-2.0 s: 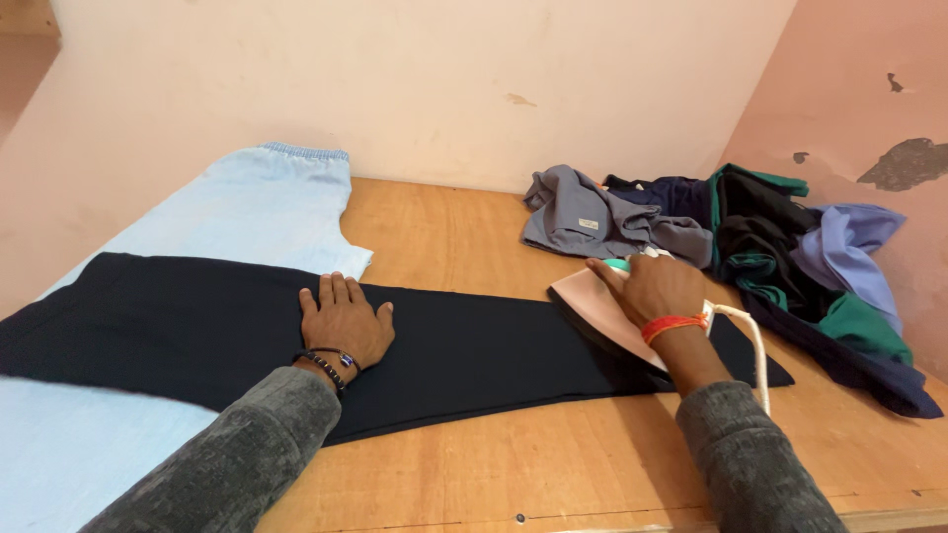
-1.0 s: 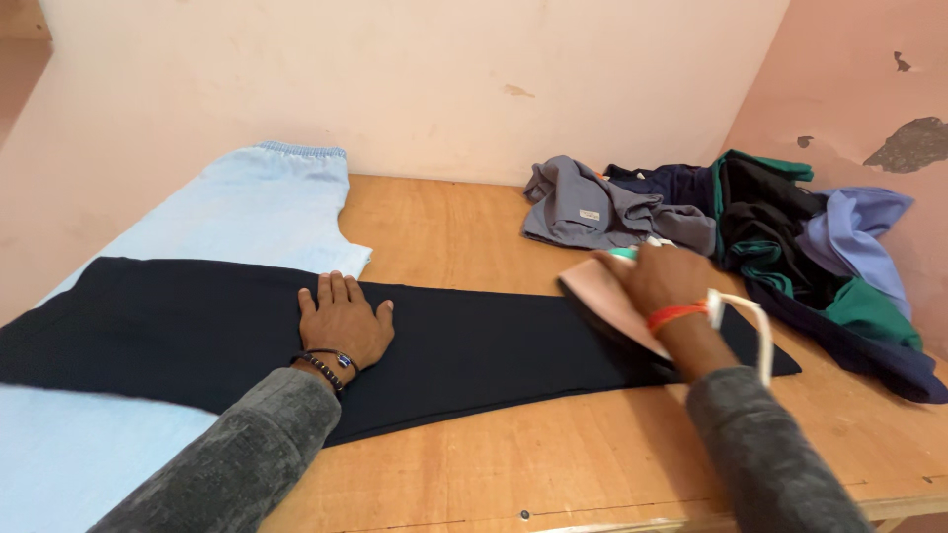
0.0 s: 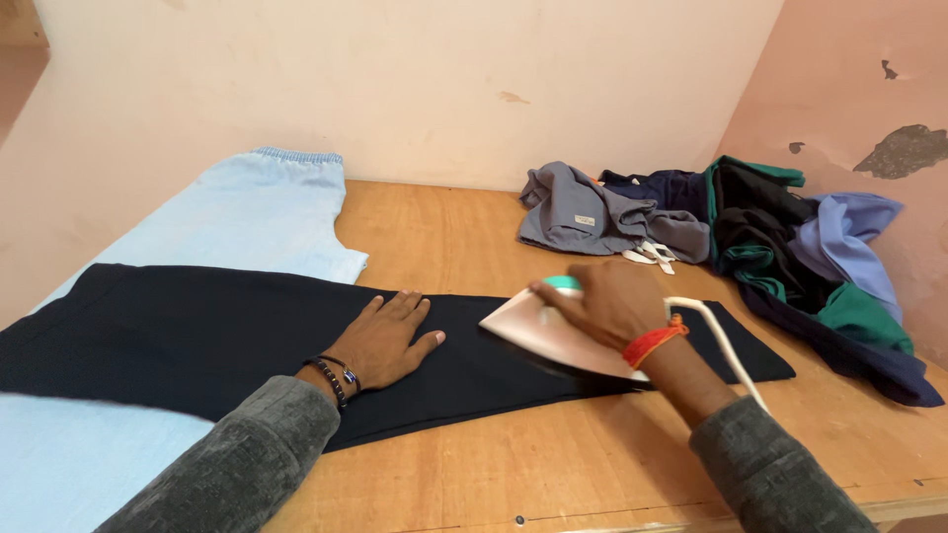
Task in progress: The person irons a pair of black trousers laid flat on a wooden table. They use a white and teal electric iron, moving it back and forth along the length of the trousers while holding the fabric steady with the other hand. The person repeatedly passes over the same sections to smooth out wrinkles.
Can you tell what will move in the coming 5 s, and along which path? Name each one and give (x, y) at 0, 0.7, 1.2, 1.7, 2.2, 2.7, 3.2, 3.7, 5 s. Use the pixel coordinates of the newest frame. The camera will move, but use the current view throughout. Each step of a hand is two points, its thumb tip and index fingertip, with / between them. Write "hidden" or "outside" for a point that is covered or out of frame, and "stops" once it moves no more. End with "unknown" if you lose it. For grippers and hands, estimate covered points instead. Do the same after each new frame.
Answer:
left hand: (438, 337)/(422, 303) (480, 406)/(474, 339) (479, 410)/(473, 338) (485, 389)/(473, 329) (482, 392)/(469, 327) (454, 318)/(447, 301) (451, 354)/(446, 321) (470, 415)/(482, 376) (356, 340)/(356, 304)
right hand: (537, 289)/(584, 299) (653, 318)/(671, 310) (622, 301)/(625, 301) (593, 304)/(609, 313) (708, 303)/(723, 310) (508, 314)/(536, 323) (536, 299)/(558, 309) (580, 281)/(612, 306) (449, 297)/(486, 313)

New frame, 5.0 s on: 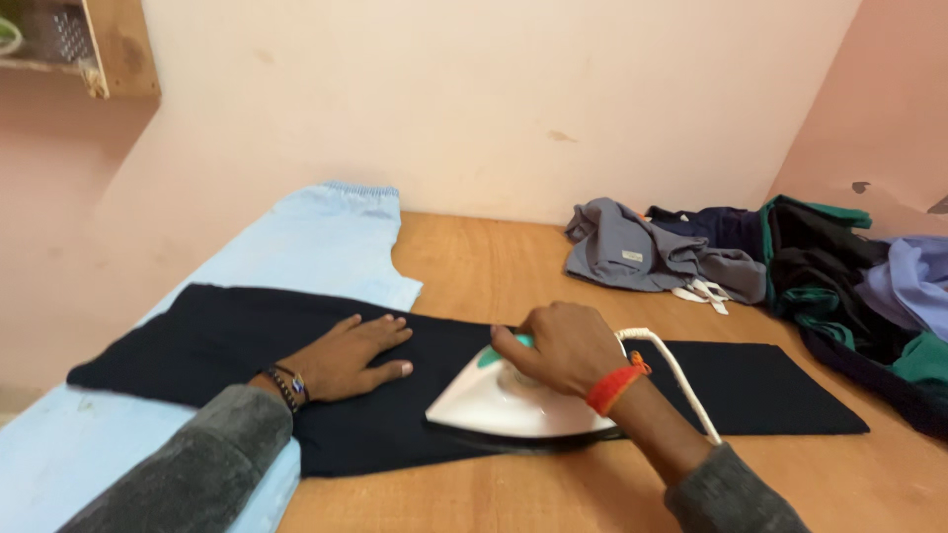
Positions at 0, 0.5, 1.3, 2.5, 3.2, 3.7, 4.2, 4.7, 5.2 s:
left hand: (404, 372)/(405, 336) (393, 359)/(401, 333) (385, 354)/(393, 329) (390, 356)/(394, 329) (406, 372)/(391, 328) (482, 426)/(462, 366) (459, 415)/(442, 359) (372, 407)/(366, 344) (368, 411)/(358, 342)
right hand: (497, 336)/(533, 352) (429, 322)/(477, 352) (417, 328)/(467, 355) (473, 306)/(513, 336) (714, 338)/(745, 360) (685, 331)/(708, 354) (611, 325)/(639, 335) (516, 319)/(548, 313) (492, 335)/(503, 276)

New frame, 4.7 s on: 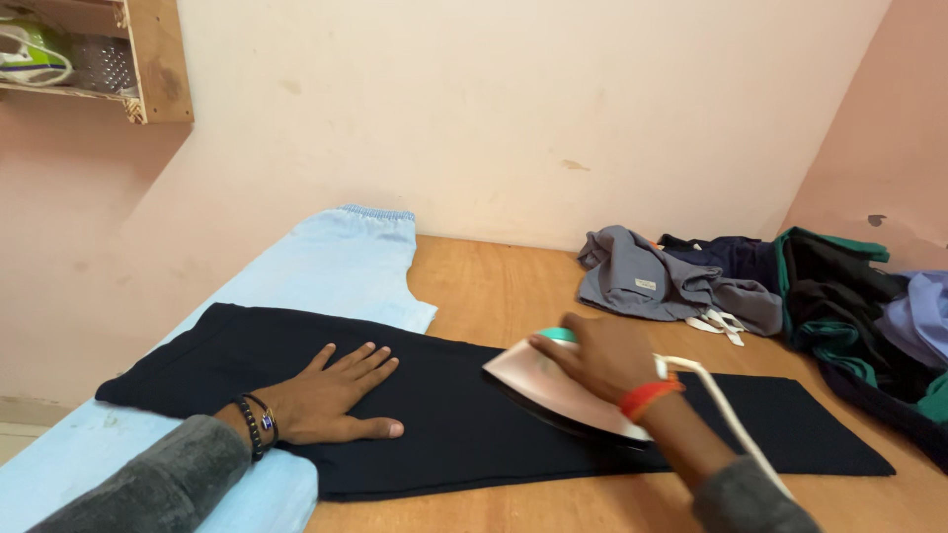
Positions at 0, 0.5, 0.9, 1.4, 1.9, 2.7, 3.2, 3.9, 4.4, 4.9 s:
left hand: (394, 428)/(387, 364) (390, 432)/(380, 362) (388, 429)/(375, 361) (311, 363)/(304, 318) (305, 381)/(254, 310) (199, 405)/(189, 326) (184, 347)/(164, 368) (190, 346)/(158, 370) (193, 339)/(158, 354) (183, 328)/(140, 366)
right hand: (537, 342)/(568, 336) (513, 359)/(524, 299) (540, 366)/(545, 333) (473, 356)/(481, 322) (405, 341)/(423, 308) (330, 328)/(333, 283) (319, 314)/(305, 277) (319, 319)/(301, 279) (284, 342)/(250, 301) (309, 351)/(270, 309)

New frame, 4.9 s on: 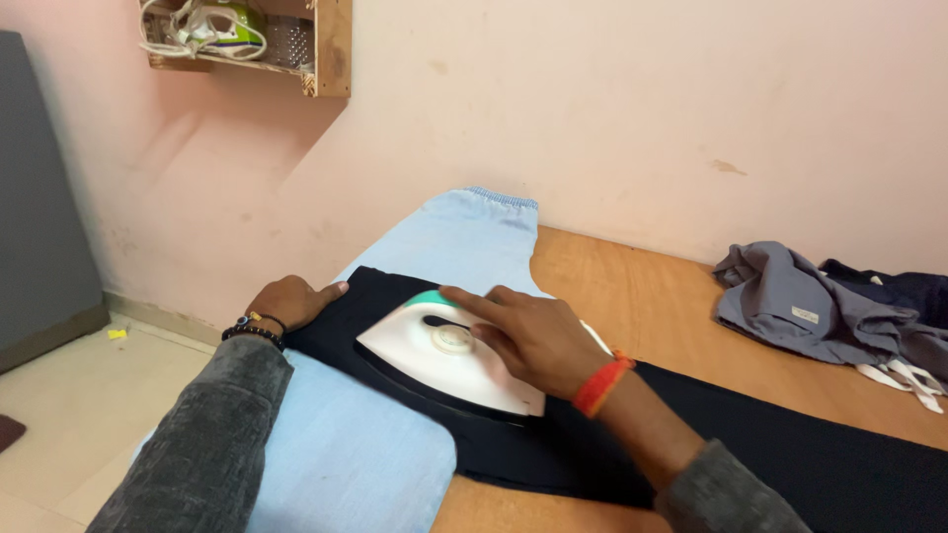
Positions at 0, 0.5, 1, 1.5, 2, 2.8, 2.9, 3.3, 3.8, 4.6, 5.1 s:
left hand: (344, 288)/(306, 315) (347, 290)/(311, 311) (345, 288)/(310, 310) (347, 295)/(317, 311) (350, 297)/(318, 312) (354, 299)/(331, 310) (353, 297)/(333, 311) (353, 294)/(332, 308) (353, 296)/(332, 305) (353, 292)/(330, 321) (349, 292)/(329, 321)
right hand: (475, 331)/(445, 285) (430, 321)/(403, 276) (510, 363)/(480, 313) (444, 326)/(415, 280) (470, 305)/(459, 260) (418, 297)/(419, 258) (417, 285)/(422, 249) (406, 265)/(419, 231) (374, 252)/(373, 272) (376, 243)/(378, 268) (366, 245)/(369, 272)

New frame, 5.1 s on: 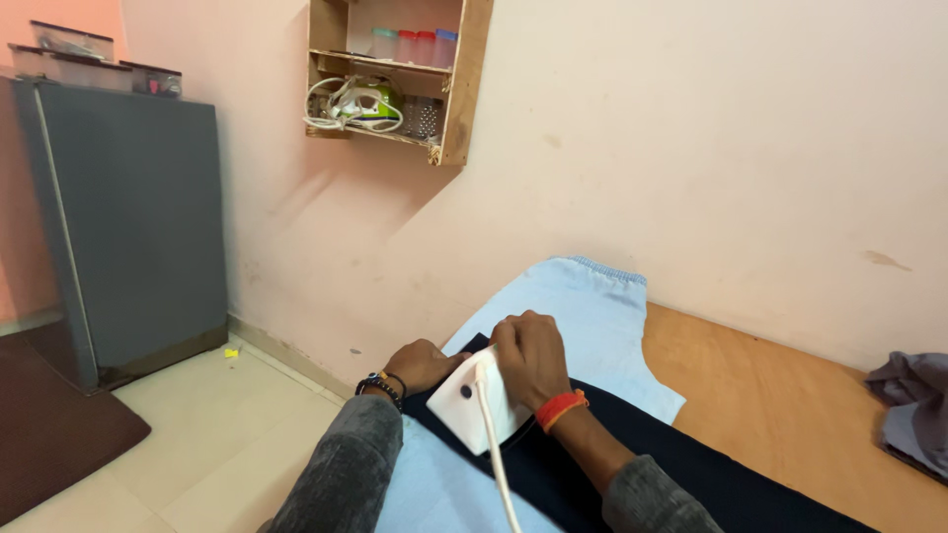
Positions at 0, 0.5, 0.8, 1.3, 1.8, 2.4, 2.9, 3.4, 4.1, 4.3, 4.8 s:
left hand: (467, 357)/(445, 383) (470, 357)/(437, 386) (482, 356)/(440, 366) (470, 365)/(451, 364) (473, 367)/(450, 365) (479, 366)/(450, 364) (481, 368)/(448, 376) (484, 366)/(452, 375) (486, 370)/(454, 362) (486, 370)/(453, 367) (481, 364)/(446, 359)
right hand: (504, 326)/(501, 351) (498, 329)/(506, 353) (495, 340)/(498, 356) (492, 345)/(508, 363) (489, 346)/(509, 365) (510, 360)/(539, 378) (556, 386)/(585, 400) (619, 414)/(639, 424) (685, 453)/(699, 466) (708, 462)/(720, 476) (807, 501)/(814, 514)

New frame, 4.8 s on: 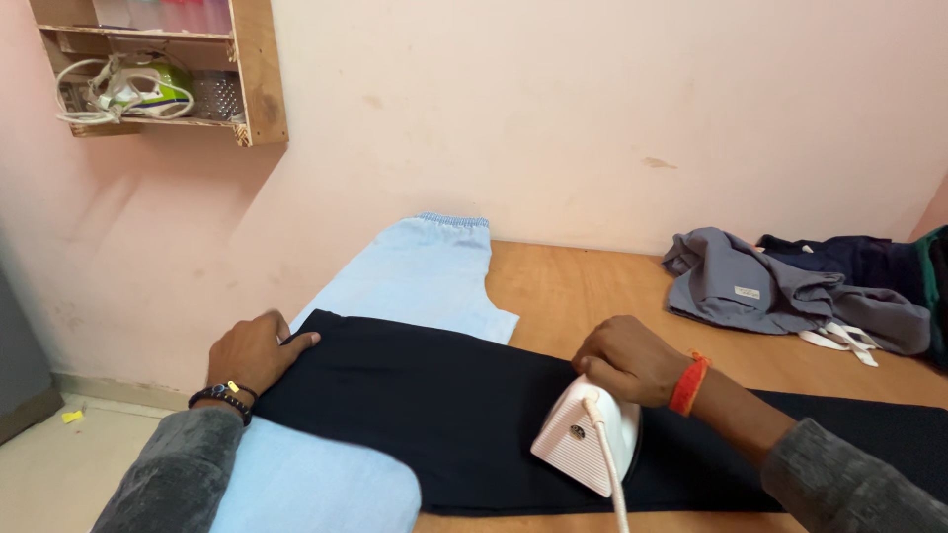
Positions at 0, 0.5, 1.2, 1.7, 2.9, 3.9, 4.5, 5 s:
left hand: (317, 338)/(280, 343) (399, 386)/(388, 340) (526, 415)/(527, 375) (536, 425)/(527, 379) unknown
right hand: (588, 365)/(600, 374) (604, 370)/(602, 380) (571, 364)/(572, 371) (713, 387)/(716, 394) (865, 409)/(882, 368) (702, 393)/(692, 359) (746, 371)/(768, 375) (738, 382)/(762, 396)

